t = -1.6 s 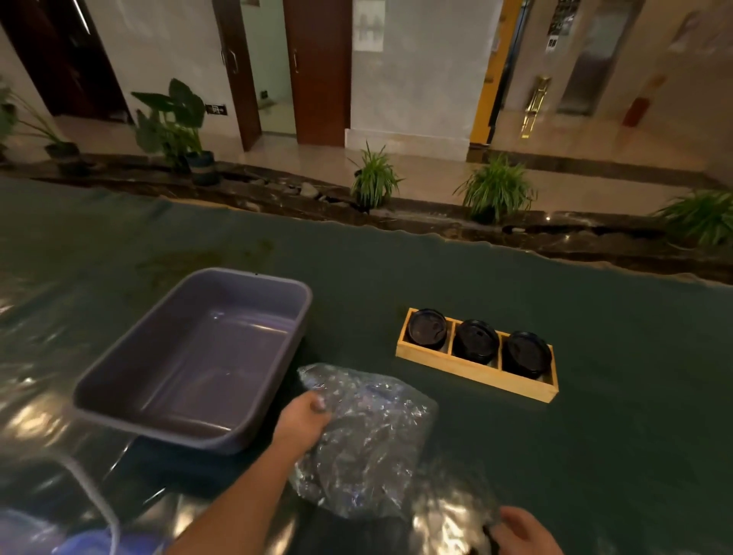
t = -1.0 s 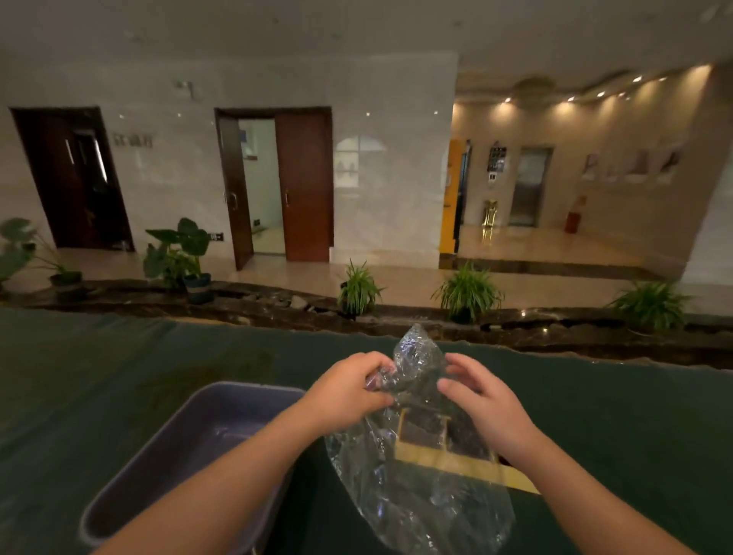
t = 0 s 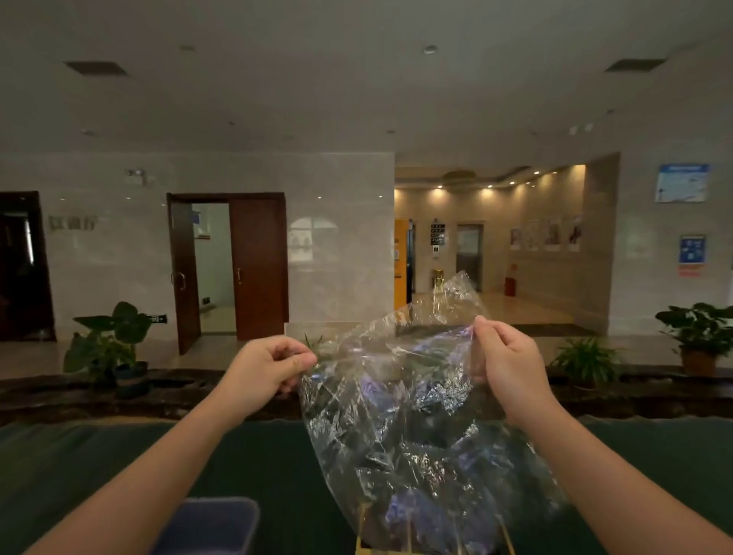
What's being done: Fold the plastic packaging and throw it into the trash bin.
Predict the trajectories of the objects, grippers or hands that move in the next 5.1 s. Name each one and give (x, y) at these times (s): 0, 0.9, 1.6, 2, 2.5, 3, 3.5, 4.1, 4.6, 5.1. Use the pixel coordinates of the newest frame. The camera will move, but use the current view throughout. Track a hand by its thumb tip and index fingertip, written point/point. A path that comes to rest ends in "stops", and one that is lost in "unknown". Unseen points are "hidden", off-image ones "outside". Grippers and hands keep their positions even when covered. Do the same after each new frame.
clear plastic packaging: (418, 418) (409, 388) (419, 355) (395, 329) (402, 320) (408, 334) (406, 353) (406, 374) (407, 380) (420, 399)
left hand: (312, 359)/(313, 363) (320, 301)/(325, 318) (335, 358)/(332, 389) (317, 335)/(326, 361) (333, 357)/(336, 374) (335, 401)/(342, 371) (341, 359)/(349, 351) (338, 361)/(346, 364) (312, 354)/(326, 339) (297, 348)/(312, 355)
right hand: (481, 318)/(464, 339) (497, 299)/(483, 330) (523, 272)/(509, 305) (469, 329)/(453, 341) (486, 323)/(493, 364) (487, 328)/(489, 367) (480, 340)/(483, 374) (468, 352)/(461, 344) (479, 363)/(465, 345) (499, 358)/(485, 353)

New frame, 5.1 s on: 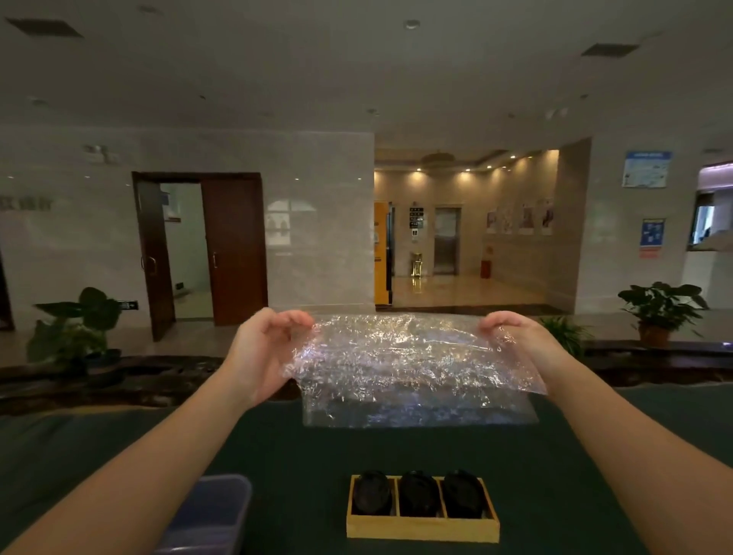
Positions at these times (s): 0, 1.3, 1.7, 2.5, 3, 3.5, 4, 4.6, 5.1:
clear plastic packaging: (416, 368) (386, 336) (399, 370) (414, 361) (441, 376) (466, 382) (496, 390) (492, 367) (492, 363)
left hand: (293, 322)/(309, 329) (313, 351)/(316, 346) (350, 359)/(361, 359) (381, 355)/(384, 359) (400, 380)/(407, 383) (414, 361)/(427, 349) (448, 378)/(444, 363) (471, 372)/(467, 363) (464, 374)/(466, 363)
right hand: (489, 328)/(476, 323) (465, 335)/(459, 318) (461, 318)/(450, 302) (446, 357)/(436, 346) (475, 380)/(465, 369) (494, 360)/(488, 347) (531, 330)/(503, 326) (516, 361)/(500, 340) (521, 370)/(513, 353)

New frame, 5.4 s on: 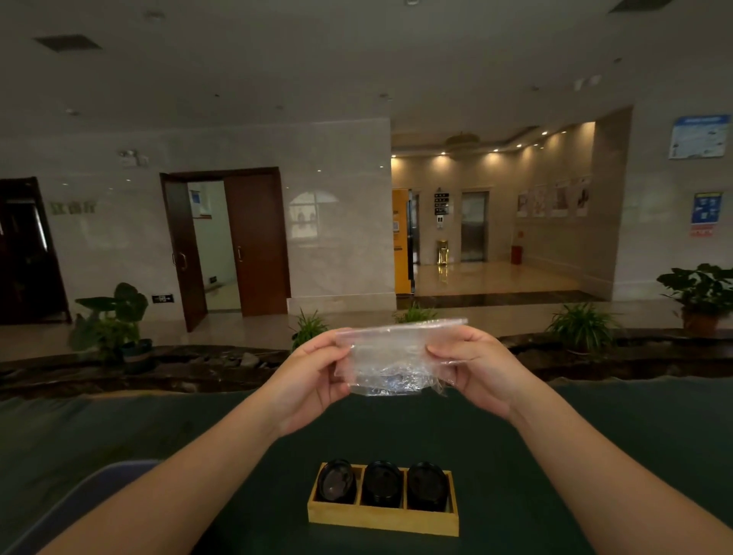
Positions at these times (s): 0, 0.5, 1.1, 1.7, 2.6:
clear plastic packaging: (399, 357) (425, 358) (544, 428) outside outside
left hand: (349, 349)/(367, 336) (378, 368)/(377, 356) (497, 425)/(499, 406) outside outside
right hand: (430, 350)/(421, 336) (472, 332)/(447, 322) (585, 448)/(581, 419) outside unknown

